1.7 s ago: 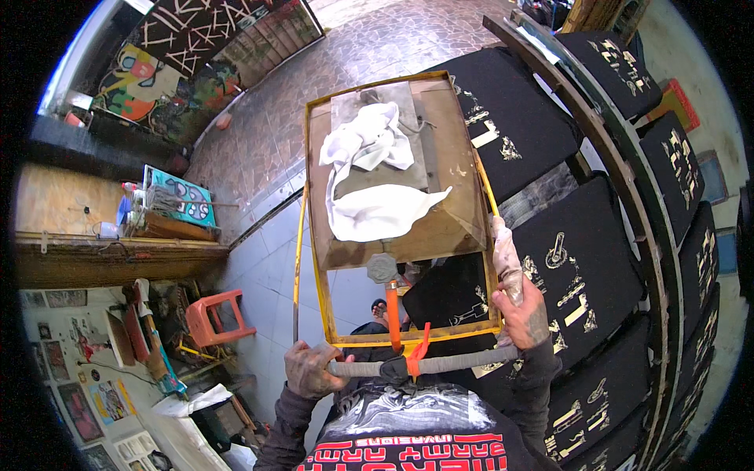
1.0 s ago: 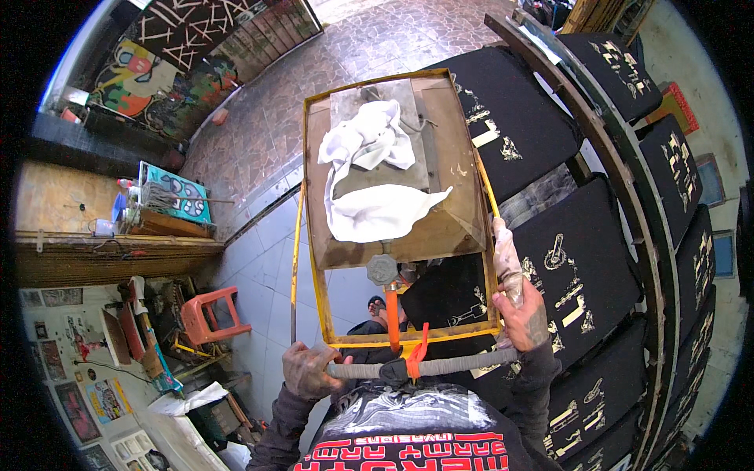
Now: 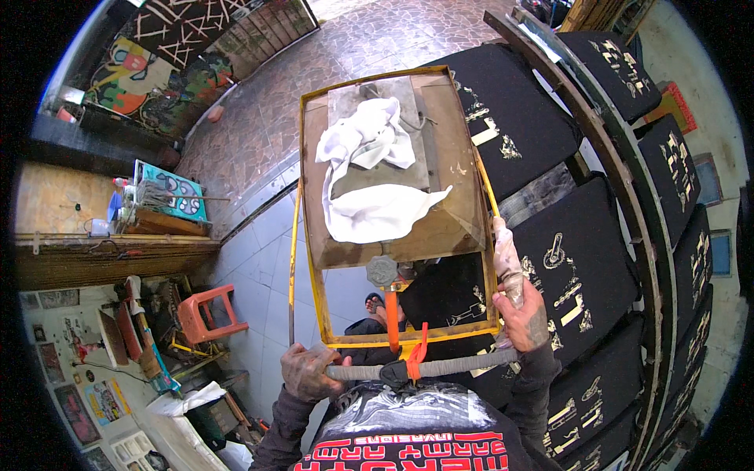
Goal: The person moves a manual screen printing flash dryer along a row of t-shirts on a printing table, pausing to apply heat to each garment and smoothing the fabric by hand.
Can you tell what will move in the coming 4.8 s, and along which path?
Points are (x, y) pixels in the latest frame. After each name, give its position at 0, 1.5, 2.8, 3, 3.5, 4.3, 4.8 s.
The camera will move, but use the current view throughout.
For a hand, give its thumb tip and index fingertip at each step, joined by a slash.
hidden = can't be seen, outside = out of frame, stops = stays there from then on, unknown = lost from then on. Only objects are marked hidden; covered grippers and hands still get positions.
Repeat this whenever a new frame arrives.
yellow-framed metal flash dryer: (394, 201) (393, 201) (373, 195) (369, 196) (355, 208) (355, 213) (322, 229)
left hand: (348, 364)/(332, 364) (344, 364)/(331, 363) (302, 332)/(287, 328) (309, 328)/(289, 327) (316, 327)/(302, 319) (324, 330)/(312, 322) (320, 353)/(313, 343)
right hand: (498, 295)/(504, 288) (497, 298)/(502, 287) (464, 302)/(470, 292) (469, 297)/(475, 287) (486, 291)/(491, 279) (508, 274)/(507, 265) (469, 270)/(468, 255)

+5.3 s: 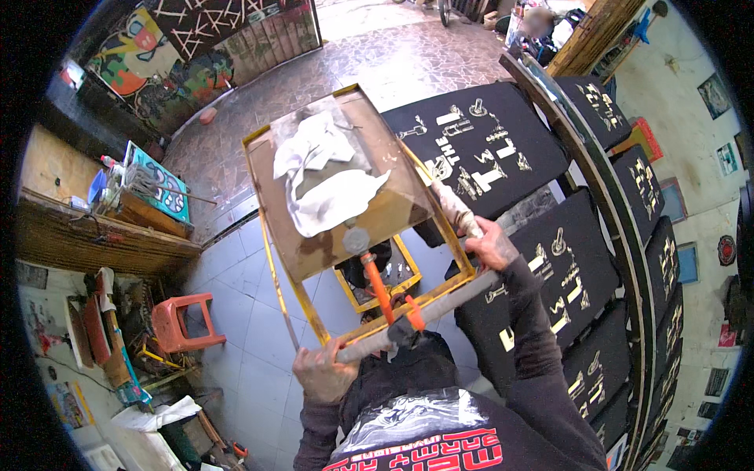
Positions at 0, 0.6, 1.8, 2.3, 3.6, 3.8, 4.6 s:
yellow-framed metal flash dryer: (350, 212) (341, 202) (322, 211) (323, 208) (323, 204) (323, 203) (328, 191)
left hand: (358, 349)/(343, 350) (331, 358)/(324, 360) (327, 365)/(308, 370) (319, 360)/(311, 366) (318, 357)/(310, 359) (320, 357)/(313, 359) (323, 332)/(307, 336)
right hand: (466, 243)/(461, 231) (447, 195)/(457, 169) (430, 216)/(420, 188) (435, 211)/(426, 185) (495, 168)/(514, 153) (495, 171)/(510, 157) (447, 232)/(452, 225)

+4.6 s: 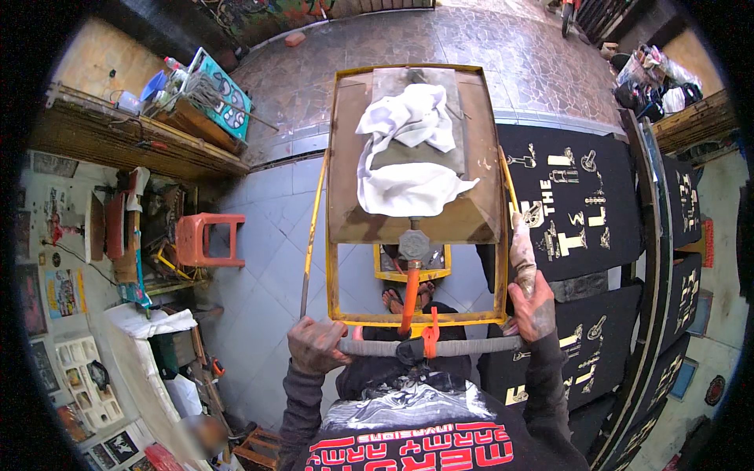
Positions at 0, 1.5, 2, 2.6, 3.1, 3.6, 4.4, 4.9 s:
yellow-framed metal flash dryer: (412, 191) (412, 92) (407, 79) (424, 74) (468, 50) (486, 33) (506, 20) (547, 26)
left hand: (354, 336)/(337, 337) (340, 180)/(318, 179) (341, 167)/(319, 169) (350, 150)/(332, 148) (382, 89)/(366, 81) (399, 56)/(387, 51) (427, 18)/(423, 12) (475, 11)/(471, 4)
right hand: (514, 284)/(521, 278) (501, 180)/(507, 177) (500, 172)/(505, 171) (510, 176)/(516, 173) (523, 153)/(529, 154) (533, 132)/(537, 133) (531, 106)/(537, 108) (561, 98)/(565, 104)

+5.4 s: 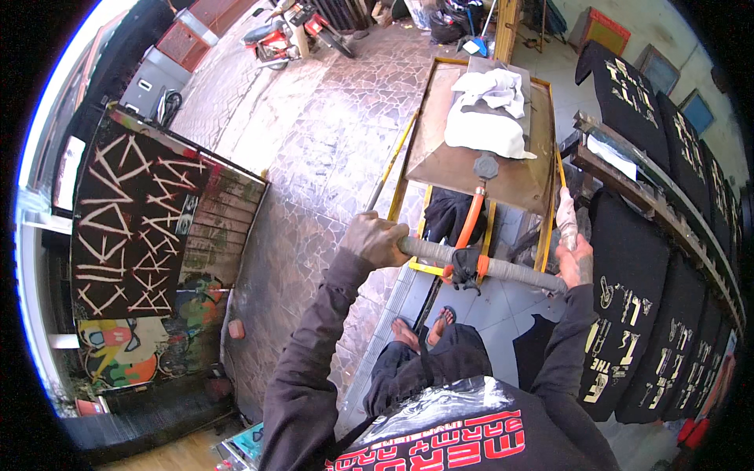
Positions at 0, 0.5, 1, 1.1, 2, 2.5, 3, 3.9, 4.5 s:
yellow-framed metal flash dryer: (479, 160) (485, 113) (495, 84) (498, 77) (509, 38) (530, 34) (546, 32) (584, 48) (599, 59)
left hand: (410, 245)/(395, 242) (425, 178)/(413, 170) (449, 119)/(437, 113) (453, 109)/(441, 105) (467, 47)/(458, 44) (486, 32)/(479, 28) (498, 26)/(491, 21) (529, 21)/(531, 19) (542, 22)/(551, 23)
right hand: (558, 247)/(562, 244) (566, 207)/(568, 204) (573, 164)/(575, 165) (574, 157)/(576, 157) (568, 111)/(570, 111) (575, 103)/(576, 105) (577, 94)/(582, 99) (582, 101)/(588, 109) (572, 78)/(578, 87)

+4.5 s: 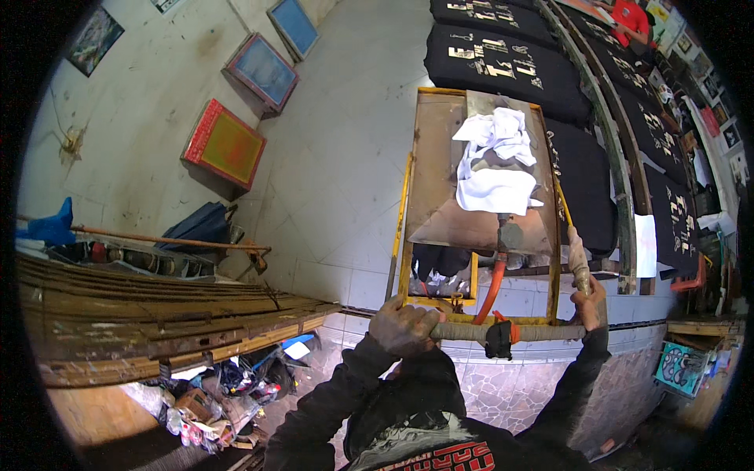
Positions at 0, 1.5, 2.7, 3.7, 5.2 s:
yellow-framed metal flash dryer: (481, 203) (467, 166) (499, 146) (536, 136) (540, 154)
left hand: (431, 335)/(436, 316) (336, 201)/(351, 189) (387, 112)/(402, 100) (437, 77)/(439, 68) (422, 95)/(429, 90)
right hand: (574, 293)/(576, 281) (457, 318)/(470, 319) (434, 256)/(443, 258) (439, 187)/(445, 197) (452, 205)/(458, 219)

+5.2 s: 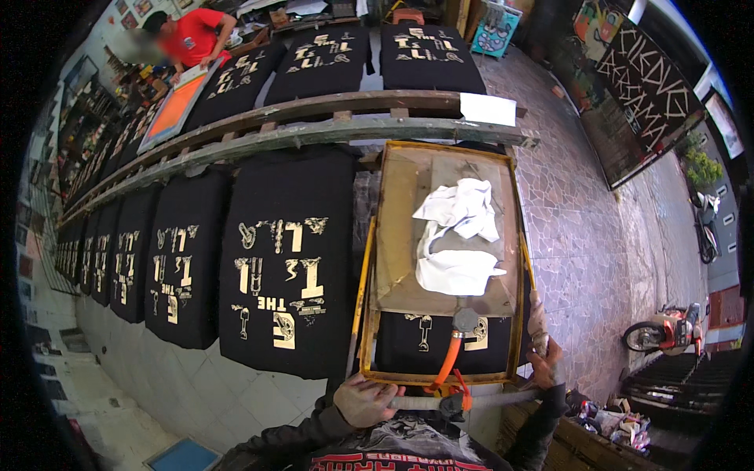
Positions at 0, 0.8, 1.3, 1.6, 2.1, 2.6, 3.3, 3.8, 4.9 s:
yellow-framed metal flash dryer: (448, 253) (445, 254) (448, 255) (448, 253) (446, 254) (443, 248) (451, 257) (447, 276) (486, 300)
left hand: (396, 401)/(389, 394) (412, 408)/(409, 390) (412, 408)/(412, 387) (414, 408)/(407, 394) (414, 409)/(408, 393) (414, 410)/(412, 389) (411, 410)/(405, 394) (394, 421)/(392, 403) (441, 446)/(442, 427)
right hand: (530, 354)/(532, 344) (541, 346)/(542, 338) (541, 346)/(542, 337) (540, 346)/(540, 336) (540, 345)/(541, 336) (540, 345)/(541, 335) (539, 346)/(540, 335) (531, 368)/(537, 357) (561, 387)/(564, 378)

